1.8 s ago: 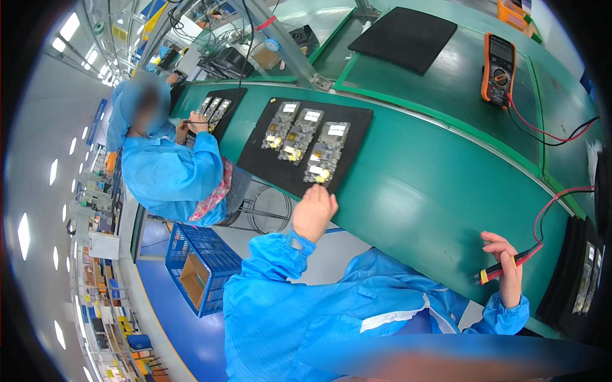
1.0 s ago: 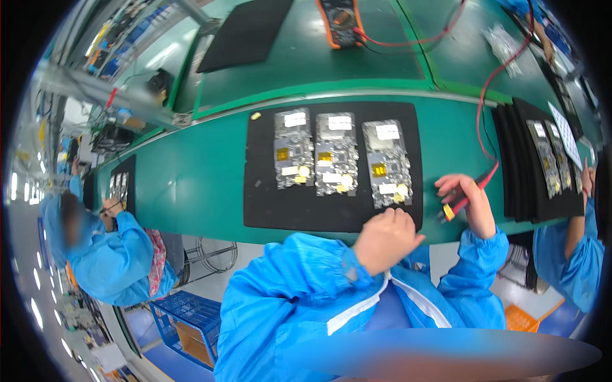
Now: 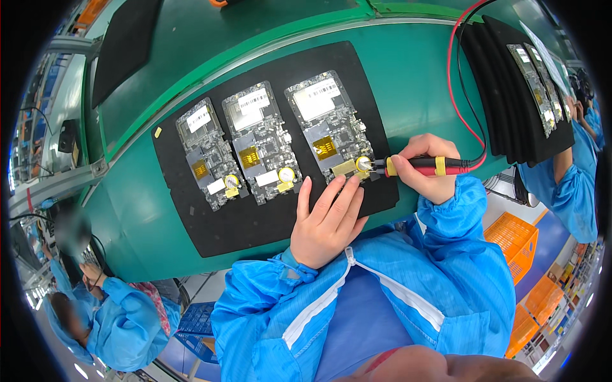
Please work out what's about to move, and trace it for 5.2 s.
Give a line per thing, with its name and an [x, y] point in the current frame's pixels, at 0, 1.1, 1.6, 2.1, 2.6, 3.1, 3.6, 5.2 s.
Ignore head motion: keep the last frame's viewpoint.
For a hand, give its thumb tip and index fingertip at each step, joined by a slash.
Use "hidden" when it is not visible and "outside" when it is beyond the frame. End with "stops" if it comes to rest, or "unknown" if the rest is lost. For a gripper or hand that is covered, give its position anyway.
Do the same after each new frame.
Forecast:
red and black multimeter probes taped together: [423, 166] [422, 165] [422, 163] [419, 161] [420, 156] [384, 159] [344, 182] [339, 182]
left hand: [357, 216]/[358, 191] [358, 216]/[358, 190] [361, 219]/[361, 194] [360, 215]/[362, 200] [343, 216]/[340, 199] [309, 213]/[292, 188] stops
right hand: [390, 163]/[400, 161] [389, 162]/[398, 160] [389, 158]/[400, 159] [391, 155]/[402, 157] [393, 150]/[404, 153] [355, 169]/[362, 154] [317, 184]/[323, 174] [313, 182]/[323, 175]

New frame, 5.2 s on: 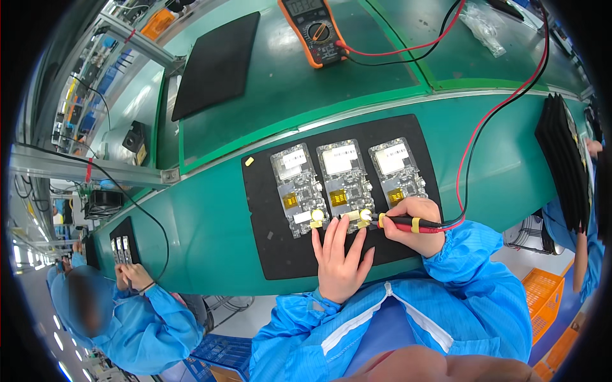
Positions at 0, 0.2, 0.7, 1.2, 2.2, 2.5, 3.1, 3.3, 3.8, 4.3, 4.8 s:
red and black multimeter probes taped together: [404, 223] [403, 222] [417, 226] [447, 202] [445, 198] [446, 197] [442, 196] [441, 196] [439, 192] [456, 195] [436, 200]
black foam tray with three circuit boards: [342, 196] [342, 196] [340, 193] [412, 183] stops
black foam tray with three circuit boards: [123, 246] [123, 246] [123, 246] [123, 246] [123, 246] [123, 246] [123, 246] [123, 246] [123, 246] [205, 239] [193, 232]
left hand: [369, 250]/[363, 229] [361, 252]/[353, 230] [283, 240]/[256, 219] [377, 243]/[345, 208] unknown
right hand: [383, 222]/[392, 217] [383, 221]/[391, 217] [396, 226]/[402, 221] [427, 201]/[432, 196] [423, 200]/[428, 193] [422, 199]/[428, 193] [420, 199]/[426, 193] [420, 198]/[427, 192] [420, 196]/[425, 190] [434, 190]/[438, 185] [417, 202]/[420, 198]

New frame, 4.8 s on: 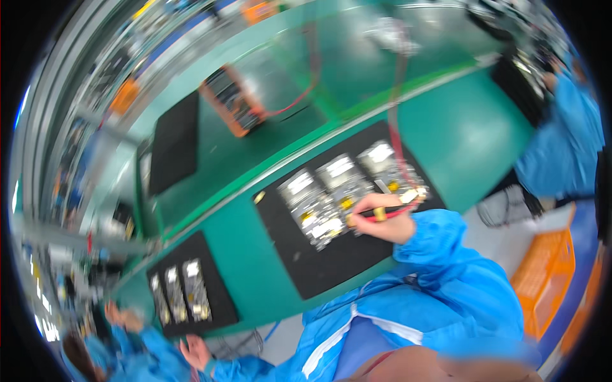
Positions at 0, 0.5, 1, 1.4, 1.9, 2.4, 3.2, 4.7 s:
red and black multimeter probes taped together: [373, 215] [367, 214] [422, 182] [463, 173] [442, 160] [441, 166] [453, 191] [453, 193]
black foam tray with three circuit boards: [186, 291] [193, 282] [244, 269] [334, 206] [347, 209] stops
left hand: [178, 342]/[181, 336] [187, 321]/[190, 309] [250, 338]/[242, 317] [330, 276]/[330, 249] [389, 293]/[405, 277] [366, 274]/[375, 256] [402, 255]/[401, 222] [403, 250]/[407, 236]
right hand: [355, 222]/[357, 218] [347, 220]/[349, 216] [402, 178]/[405, 176] [461, 162]/[457, 165] [436, 153]/[435, 154] [428, 162]/[429, 164] [433, 193]/[441, 193] [435, 195]/[443, 193]

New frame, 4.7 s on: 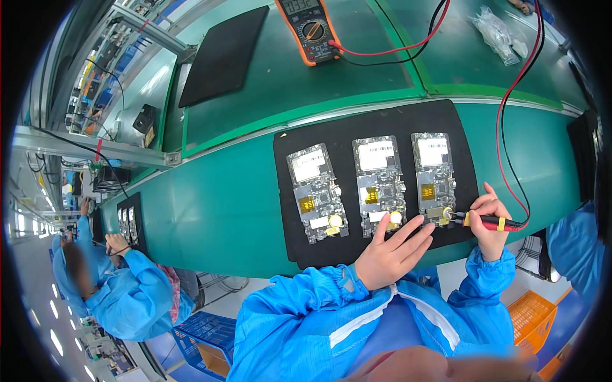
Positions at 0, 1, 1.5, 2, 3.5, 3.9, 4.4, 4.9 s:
red and black multimeter probes taped together: [488, 222] [445, 230] [443, 229] [442, 228] [388, 233] [383, 231] [385, 228] [379, 229]
left hand: [414, 253]/[424, 241] [381, 245]/[381, 215] [380, 246]/[382, 216] [383, 245]/[381, 217] [338, 246]/[331, 215] [337, 245]/[332, 216] [336, 245]/[331, 217] [330, 243]/[319, 214]
right hand: [469, 213]/[478, 215] [422, 220]/[430, 221] [417, 219]/[426, 221] [417, 217]/[426, 221] [363, 235]/[371, 226] [361, 227]/[365, 223] [364, 225]/[367, 220] [359, 225]/[362, 224]

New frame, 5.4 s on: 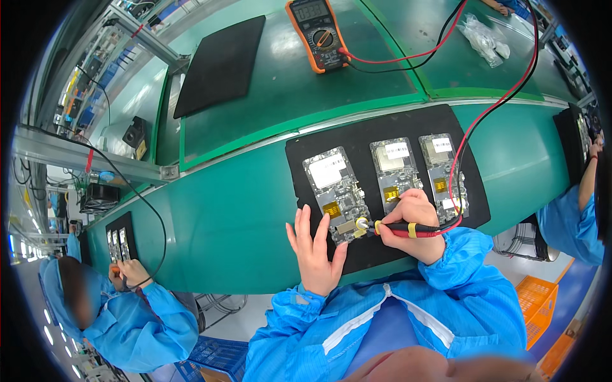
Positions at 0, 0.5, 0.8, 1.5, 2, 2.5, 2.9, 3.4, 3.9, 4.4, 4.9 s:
red and black multimeter probes taped together: [402, 229] [395, 231] [465, 194] [479, 206] [481, 205] [487, 205] [497, 201] [488, 202] [484, 196] [490, 200] [511, 198]
black foam tray with three circuit boards: [121, 242] [121, 242] [121, 242] [121, 242] [121, 242] [121, 242] [121, 242] [185, 229] [198, 205] [232, 225] [400, 182]
left hand: [344, 242]/[326, 214] [334, 240]/[302, 213] [337, 254]/[307, 218] [341, 270]/[301, 229] [289, 235]/[271, 215] [297, 230]/[294, 212] [298, 224]/[288, 209] [169, 280]/[174, 274] [191, 226]/[200, 213] [215, 287]/[217, 268] [365, 263]/[375, 232]
right hand: [382, 227]/[389, 225] [375, 229]/[384, 228] [445, 190]/[448, 191] [469, 199]/[465, 207] [474, 194]/[468, 203] [480, 199]/[476, 205] [496, 188]/[493, 196] [484, 193]/[480, 200] [483, 186]/[477, 193] [485, 184]/[480, 192] [510, 186]/[505, 195]

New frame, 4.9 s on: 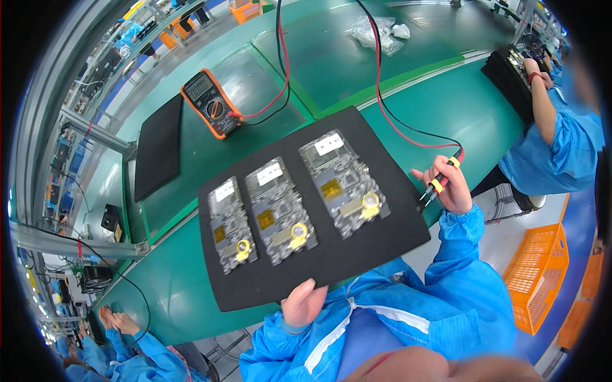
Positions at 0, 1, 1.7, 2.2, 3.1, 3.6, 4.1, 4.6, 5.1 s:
red and black multimeter probes taped together: [445, 175] [423, 165] [402, 179] [406, 183] [402, 183] [405, 180] [405, 179] [402, 197] [355, 217]
black foam tray with three circuit boards: [301, 208] [317, 216] [299, 219] stops
left hand: [304, 286]/[307, 256] [260, 286]/[238, 266] [261, 291]/[242, 272] [368, 254]/[345, 219] [370, 253]/[350, 218] [374, 253]/[356, 219] [368, 258]/[347, 223] [328, 258]/[296, 228] [328, 257]/[299, 228]
right hand: [439, 163]/[438, 174] [416, 152]/[415, 166] [393, 166]/[393, 176] [384, 176]/[393, 181] [381, 180]/[390, 182] [386, 175]/[395, 178] [388, 176]/[396, 178] [380, 207]/[387, 192] [331, 226]/[337, 218]

